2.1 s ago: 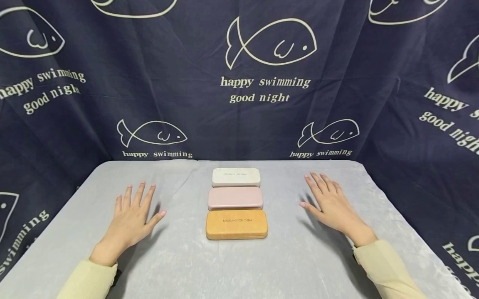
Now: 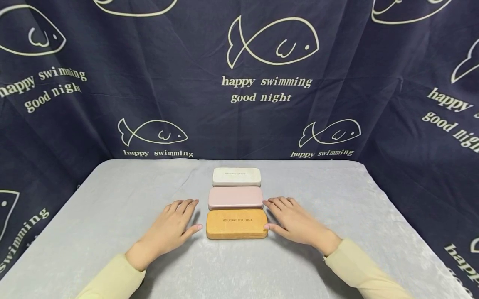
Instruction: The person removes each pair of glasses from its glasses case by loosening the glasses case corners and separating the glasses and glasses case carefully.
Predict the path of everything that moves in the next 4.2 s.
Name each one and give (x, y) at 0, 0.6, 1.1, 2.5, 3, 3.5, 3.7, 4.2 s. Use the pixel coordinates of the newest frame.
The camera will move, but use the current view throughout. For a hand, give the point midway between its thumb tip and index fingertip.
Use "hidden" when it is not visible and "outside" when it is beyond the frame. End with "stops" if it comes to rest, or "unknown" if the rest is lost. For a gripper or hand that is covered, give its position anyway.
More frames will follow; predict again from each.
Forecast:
left hand: (203, 214) (215, 220) (219, 224) (218, 227) stops
right hand: (268, 214) (261, 222) (260, 223) (260, 226) (259, 229) stops

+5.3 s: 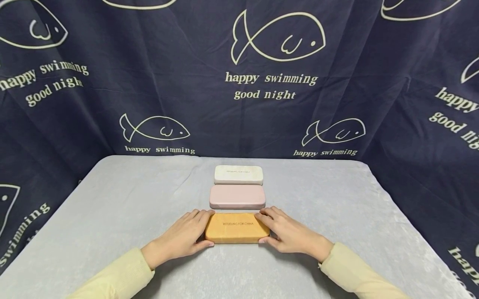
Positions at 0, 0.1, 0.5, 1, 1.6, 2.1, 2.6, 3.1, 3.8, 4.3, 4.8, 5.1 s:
right hand: (261, 229) (261, 228) (261, 227) (261, 224) (261, 220) (262, 215) (262, 212) (262, 210) (267, 205) (266, 203) (262, 204) (260, 209)

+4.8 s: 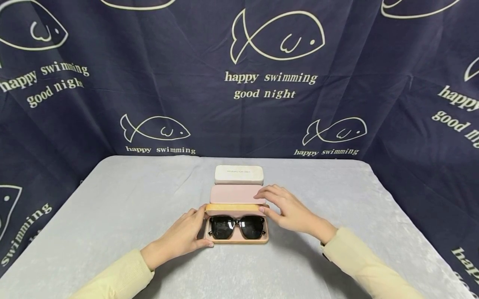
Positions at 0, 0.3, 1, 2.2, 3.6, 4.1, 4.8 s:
right hand: (262, 205) (259, 209) (251, 223) (245, 232) (243, 229) stops

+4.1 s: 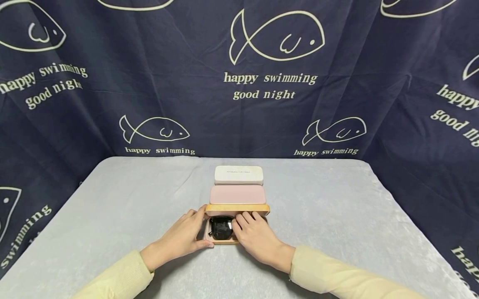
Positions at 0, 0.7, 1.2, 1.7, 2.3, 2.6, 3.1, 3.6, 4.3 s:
black sunglasses: (235, 228) (235, 227) (235, 227) (236, 227) (236, 228) (236, 228) (237, 227) (243, 228) (258, 228)
right hand: (241, 225) (243, 227) (244, 227) (243, 228) (243, 228) (242, 227) (243, 227) (250, 228) (267, 232)

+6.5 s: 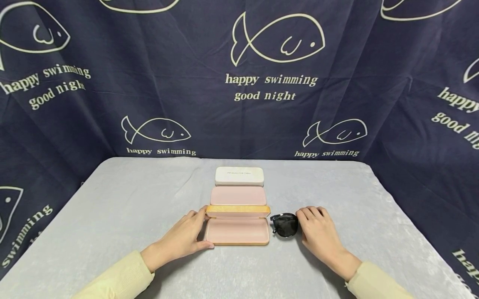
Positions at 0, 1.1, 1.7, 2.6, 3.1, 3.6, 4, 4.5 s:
black sunglasses: (298, 224) (298, 205) stops
right hand: (308, 222) (308, 205) (304, 203) (304, 204) (303, 201) (295, 199) (285, 201) (273, 202)

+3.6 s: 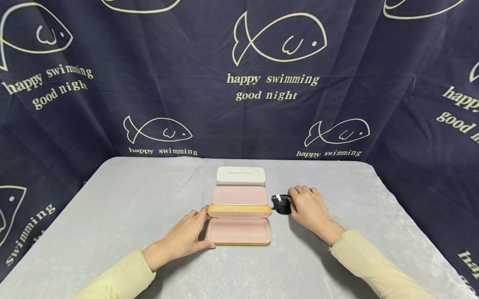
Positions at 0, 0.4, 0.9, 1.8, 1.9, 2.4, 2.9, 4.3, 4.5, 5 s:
right hand: (297, 199) (287, 201) (274, 202) (266, 208) (266, 209) (265, 211) (264, 212) (264, 224) (263, 225) (263, 231)

